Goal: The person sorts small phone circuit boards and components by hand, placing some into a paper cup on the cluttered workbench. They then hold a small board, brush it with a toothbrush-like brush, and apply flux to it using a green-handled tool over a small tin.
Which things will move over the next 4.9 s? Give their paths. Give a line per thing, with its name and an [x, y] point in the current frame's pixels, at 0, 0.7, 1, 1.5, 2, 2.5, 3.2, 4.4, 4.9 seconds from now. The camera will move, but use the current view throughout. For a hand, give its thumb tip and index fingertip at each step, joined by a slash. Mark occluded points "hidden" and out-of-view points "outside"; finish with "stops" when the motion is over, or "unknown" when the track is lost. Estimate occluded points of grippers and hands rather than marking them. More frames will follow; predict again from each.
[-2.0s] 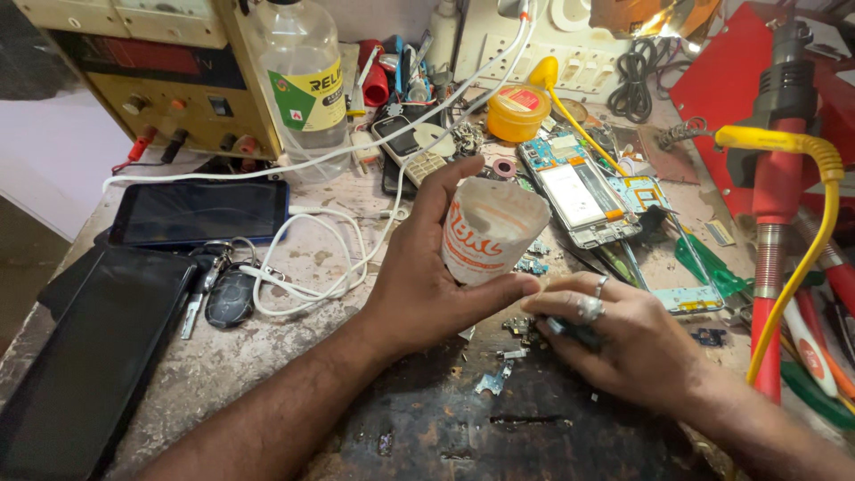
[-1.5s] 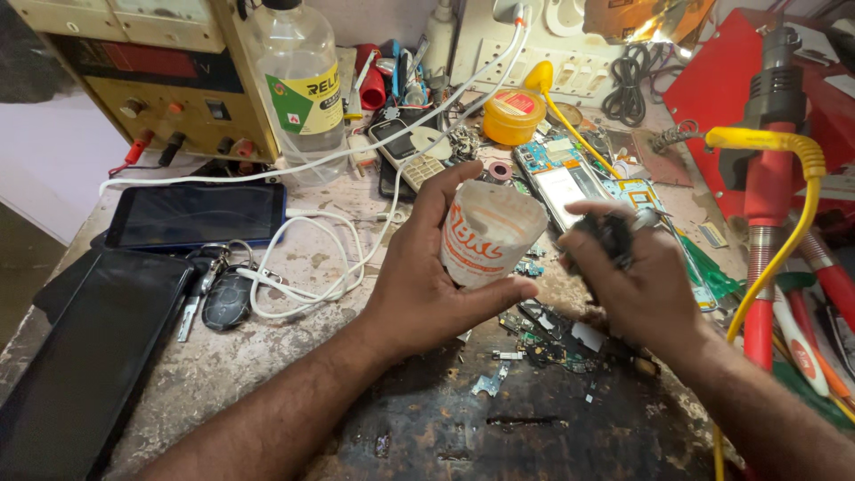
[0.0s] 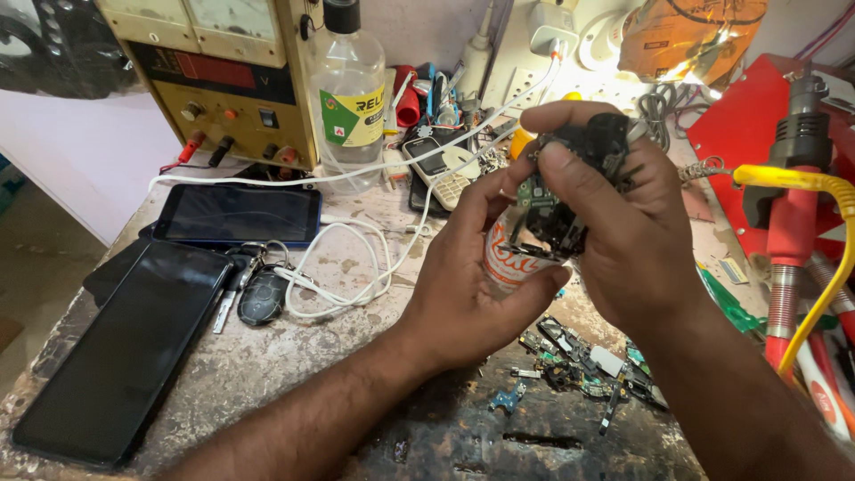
white paper pouch with orange print: [514, 257] [521, 259] [512, 277] [524, 261] [521, 256] [499, 248] [517, 254] [526, 269] [536, 266]
bunch of dark circuit boards: [568, 187] [542, 221] [553, 220] [547, 236] [536, 247] [478, 235] [501, 231] [519, 251] [523, 245]
left hand: [559, 277]/[522, 160] [530, 239]/[507, 139] [537, 213]/[507, 155] [566, 314]/[495, 181] [567, 300]/[501, 183] [548, 281]/[481, 183] [563, 303]/[513, 192] [567, 333]/[535, 201] [569, 330]/[537, 209]
right hand: [556, 157]/[538, 125] [545, 156]/[526, 132] [557, 133]/[533, 128] [560, 139]/[522, 154] [564, 196]/[550, 184] [614, 349]/[603, 304] [703, 410]/[716, 393] [564, 246]/[560, 216] [581, 414]/[630, 309]

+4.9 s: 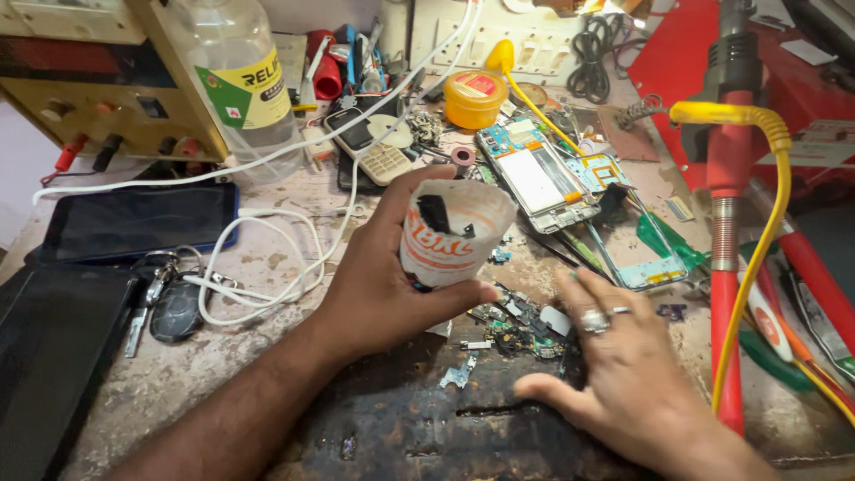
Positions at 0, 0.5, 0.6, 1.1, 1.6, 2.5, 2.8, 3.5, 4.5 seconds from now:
white paper pouch with orange print: [452, 237] [448, 235] [447, 234] [442, 228] [438, 226] [438, 229] [442, 235] [436, 237] [433, 231]
bunch of dark circuit boards: [436, 215] [429, 211] [428, 211] [421, 206] [419, 202] [419, 211] [424, 219] hidden hidden
bunch of small phone boards and flex parts: [524, 327] [508, 322] [507, 323] [522, 328] [522, 328] [521, 326] [535, 304] [497, 181] [440, 215]
left hand: [491, 302]/[448, 174] [488, 295]/[449, 171] [489, 295]/[447, 171] [482, 286]/[440, 167] [481, 283]/[438, 163] [482, 288]/[434, 160] [486, 308]/[441, 168] [480, 308]/[439, 165] [479, 298]/[433, 165]
right hand: [526, 382]/[566, 266] [489, 350]/[498, 276] [503, 346]/[510, 278] [705, 334]/[704, 329] [590, 333]/[589, 306] [501, 338]/[508, 302] [514, 306]/[516, 280] [465, 231]/[464, 188] [453, 204]/[446, 179]

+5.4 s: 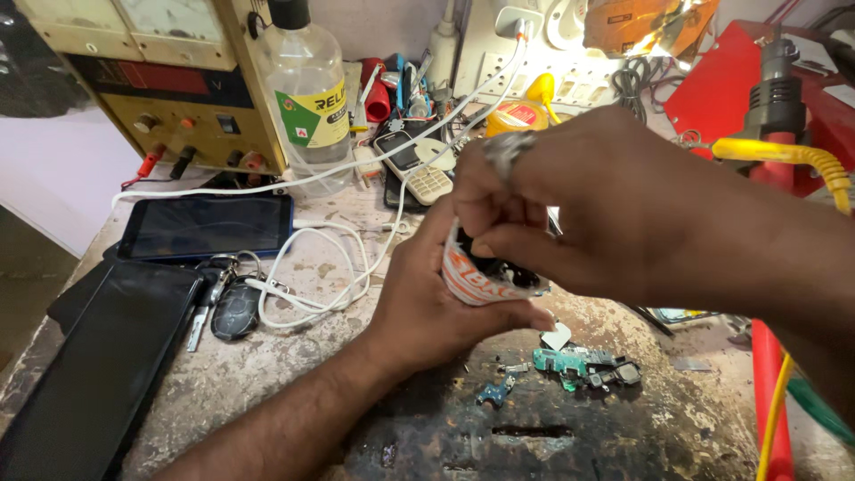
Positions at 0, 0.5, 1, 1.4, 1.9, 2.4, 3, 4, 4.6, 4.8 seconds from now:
white paper pouch with orange print: [489, 267] [496, 260] [467, 277] [492, 251] [492, 249] [498, 252] [493, 247] [489, 260] [486, 254] [487, 254]
bunch of small phone boards and flex parts: [500, 263] [498, 244] hidden hidden hidden hidden hidden hidden hidden hidden
bunch of teal circuit boards with metal parts: [583, 365] [583, 365] [583, 365] [583, 365] [583, 365] [583, 365] [570, 360] [546, 196] [504, 212] [508, 219]
left hand: [545, 323]/[502, 226] [543, 336]/[493, 186] [510, 336]/[501, 268] [522, 312]/[515, 234] [518, 316]/[509, 248] [517, 324]/[513, 255] [516, 314]/[509, 248] [519, 326]/[521, 249] [514, 320]/[511, 247] [517, 317]/[509, 230]
right hand: [508, 249]/[522, 221] [519, 222]/[497, 194] [479, 273]/[483, 240] [558, 327]/[564, 300] [575, 296]/[579, 280] [581, 194]/[574, 157] [585, 397]/[548, 345] [570, 176]/[545, 150] [540, 197]/[515, 175] [545, 208]/[524, 183]

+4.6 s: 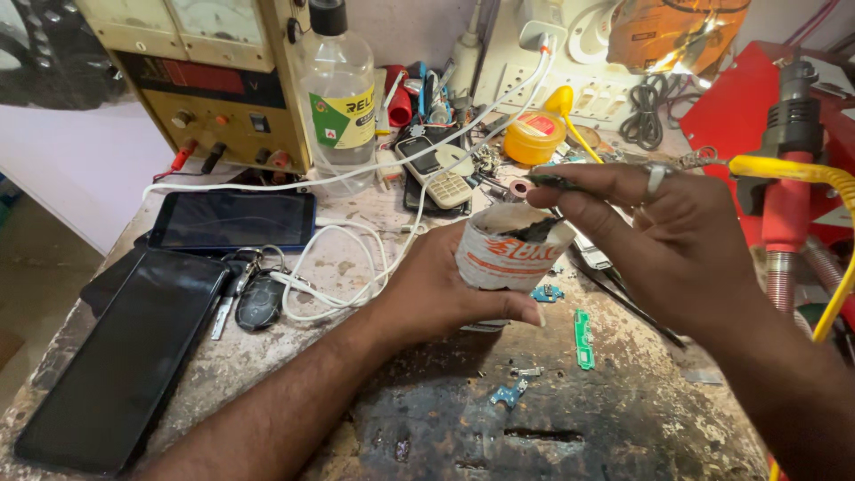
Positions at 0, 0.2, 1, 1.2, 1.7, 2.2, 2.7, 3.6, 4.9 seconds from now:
white paper pouch with orange print: [509, 257] [510, 256] [507, 259] [507, 266] [502, 280] [515, 274] [509, 274] [505, 275] [500, 263]
bunch of teal circuit boards with metal parts: [541, 214] [543, 221] [521, 240] hidden hidden hidden hidden hidden hidden
narrow green circuit board: [584, 339] [584, 339] [584, 339] [584, 339] [584, 339] [584, 339] [584, 339] [584, 339] [601, 313]
left hand: [535, 321]/[532, 251] [538, 318]/[531, 235] [541, 322]/[530, 230] [545, 335]/[537, 224] [555, 338]/[542, 214] [549, 349]/[548, 223] [542, 345]/[545, 224] [540, 284]/[528, 188] [534, 337]/[534, 246]
right hand: [567, 203]/[543, 181] [571, 214]/[551, 189] [593, 191]/[572, 168] [528, 237]/[502, 213] [528, 258]/[514, 253] [560, 246]/[559, 220] [568, 285]/[531, 211] [572, 247]/[516, 218] [608, 306]/[604, 285]

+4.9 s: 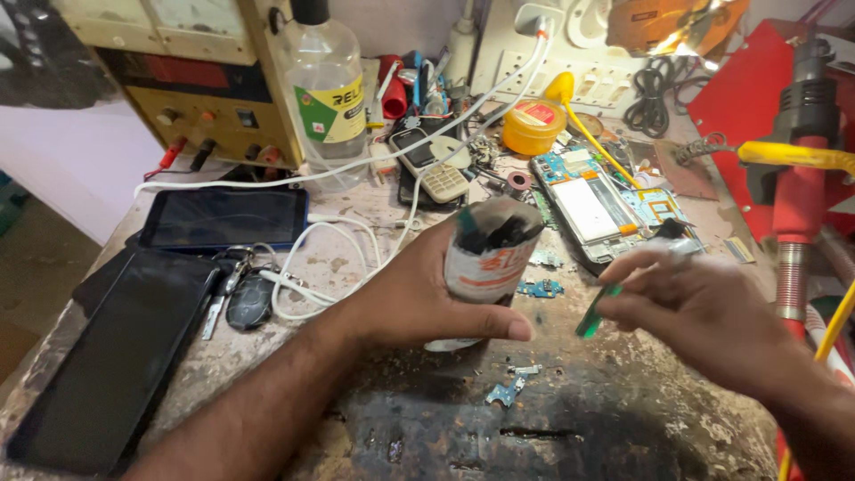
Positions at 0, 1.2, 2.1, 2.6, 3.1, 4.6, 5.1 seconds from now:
white paper pouch with orange print: [488, 261] [469, 238] [477, 247] [470, 243] [491, 258] [482, 254] [483, 251]
narrow green circuit board: [596, 311] [459, 199] [476, 211] [468, 204] [497, 226] hidden [506, 206]
tiny silver component strip: [525, 370] [525, 370] [525, 370] [512, 385] hidden hidden hidden
left hand: [522, 338]/[525, 241] [510, 261]/[504, 210] [514, 294]/[515, 205] [505, 304]/[496, 200] [507, 332]/[515, 216] [524, 319]/[510, 229] [507, 308]/[493, 212]
right hand: [605, 303]/[602, 281] [519, 403]/[521, 377] [551, 216]/[501, 192] [529, 402]/[508, 379] [606, 246]/[611, 229] [503, 233]/[508, 198] [507, 292]/[493, 203]

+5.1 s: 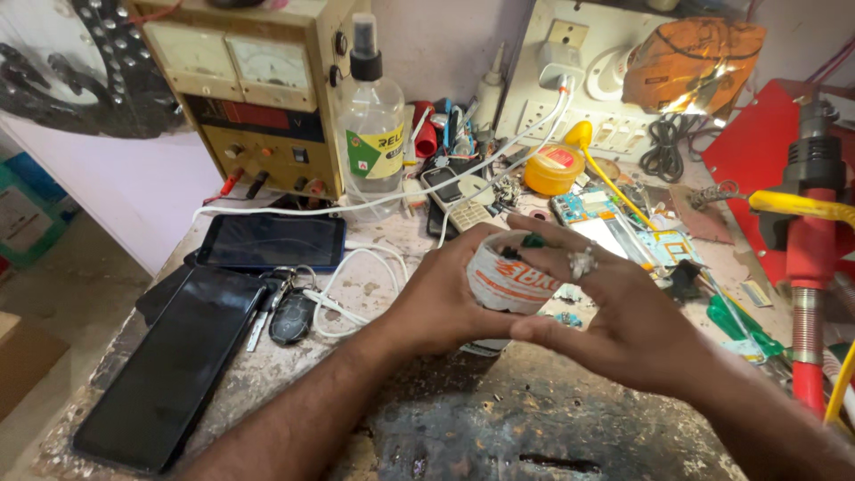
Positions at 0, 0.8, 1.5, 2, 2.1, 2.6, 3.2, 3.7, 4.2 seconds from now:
white paper pouch with orange print: [512, 281] [534, 285] [538, 303] [540, 286] [540, 288] [549, 268] [552, 244] [538, 242] [535, 245]
narrow green circuit board: [532, 242] [566, 252] [572, 270] [566, 247] [561, 251] [576, 227] [564, 211] [555, 198] [550, 200]
left hand: [532, 334]/[520, 247] [552, 362]/[544, 286] [537, 371]/[549, 292] [550, 356]/[533, 276] [552, 362]/[540, 257] [562, 360]/[548, 249] [543, 323]/[520, 243] [549, 313]/[534, 237] [546, 318]/[537, 248]
right hand: [533, 319]/[522, 238] [570, 297]/[563, 284] [584, 306]/[583, 280] [578, 312]/[592, 272] [570, 318]/[592, 261] [553, 321]/[558, 234] [549, 300]/[552, 249] [541, 307]/[537, 269] [534, 315]/[539, 262]

